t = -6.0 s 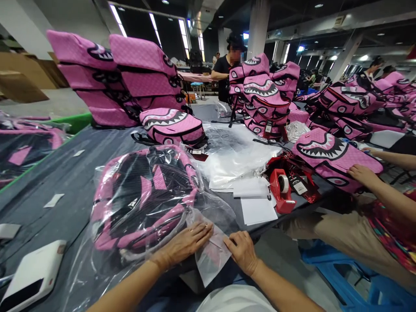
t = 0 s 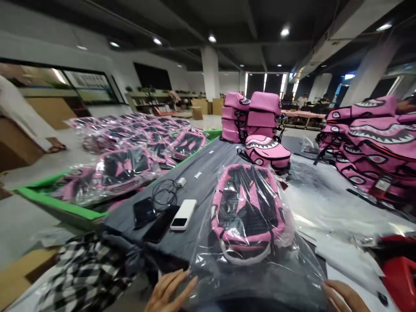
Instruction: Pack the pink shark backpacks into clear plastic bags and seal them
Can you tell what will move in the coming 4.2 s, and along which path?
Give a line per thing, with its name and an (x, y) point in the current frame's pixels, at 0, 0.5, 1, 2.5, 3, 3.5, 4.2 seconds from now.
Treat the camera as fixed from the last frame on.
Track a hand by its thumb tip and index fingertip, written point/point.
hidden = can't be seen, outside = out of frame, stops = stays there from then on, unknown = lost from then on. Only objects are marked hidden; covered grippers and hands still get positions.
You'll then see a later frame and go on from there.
clear plastic bag: (250, 234) (245, 227) (245, 224) hidden hidden hidden (242, 215)
left hand: (175, 287)/(191, 279) (179, 284)/(189, 272) (206, 249)/(203, 241) unknown
right hand: (330, 297)/(321, 284) (337, 268)/(327, 268) (318, 243)/(311, 248) outside outside outside (265, 236)/(268, 227)

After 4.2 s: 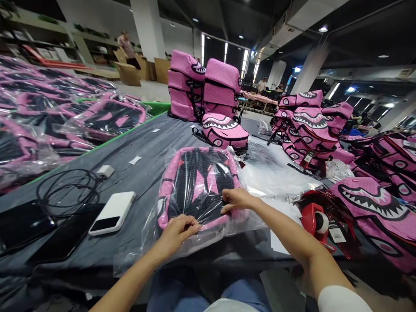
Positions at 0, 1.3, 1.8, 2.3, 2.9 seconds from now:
right hand: (223, 214)/(226, 205) (336, 239)/(332, 246) (334, 242)/(334, 249) (273, 235)/(273, 245) (181, 221)/(186, 208)

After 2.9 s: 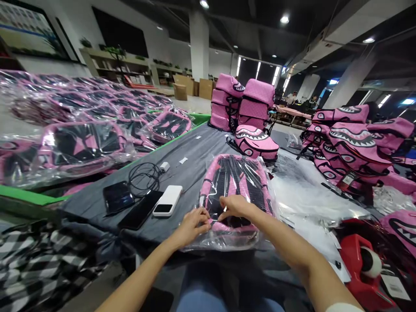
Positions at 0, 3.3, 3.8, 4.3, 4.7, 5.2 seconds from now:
pink shark backpack: (235, 195) (166, 126) stops
clear plastic bag: (235, 204) (166, 126) stops
pink shark backpack: (256, 143) (269, 146) (259, 178) (247, 215) (245, 205) (249, 203)
right hand: (218, 219)/(222, 209) (297, 117)/(301, 132) unknown

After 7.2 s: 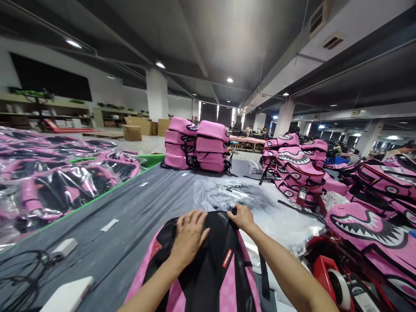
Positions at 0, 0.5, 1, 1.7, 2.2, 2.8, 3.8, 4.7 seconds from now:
pink shark backpack: (202, 264) (196, 280) (191, 284) (193, 298) (198, 273) (200, 295) (187, 286) (183, 307)
left hand: (204, 226)/(207, 214) (238, 225)/(242, 222) (245, 240)/(247, 211) outside/(232, 309) (170, 271)/(169, 276) (183, 254)/(188, 245) (182, 233)/(180, 227) unknown
right hand: (229, 210)/(234, 213) (243, 228)/(249, 228) (250, 245)/(253, 245) (222, 215)/(226, 210) (206, 228)/(206, 214) (217, 255)/(213, 241) (194, 242)/(196, 229) outside

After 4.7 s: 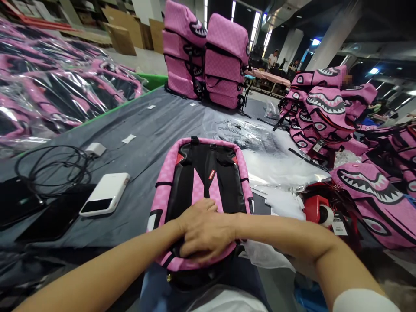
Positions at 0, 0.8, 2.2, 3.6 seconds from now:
pink shark backpack: (202, 204) (202, 208) (200, 179) (202, 182)
clear plastic bag: hidden hidden (241, 141) (268, 165)
right hand: (190, 248)/(186, 241) (211, 184)/(208, 178) (237, 150)/(237, 151) (278, 122)/(278, 129)

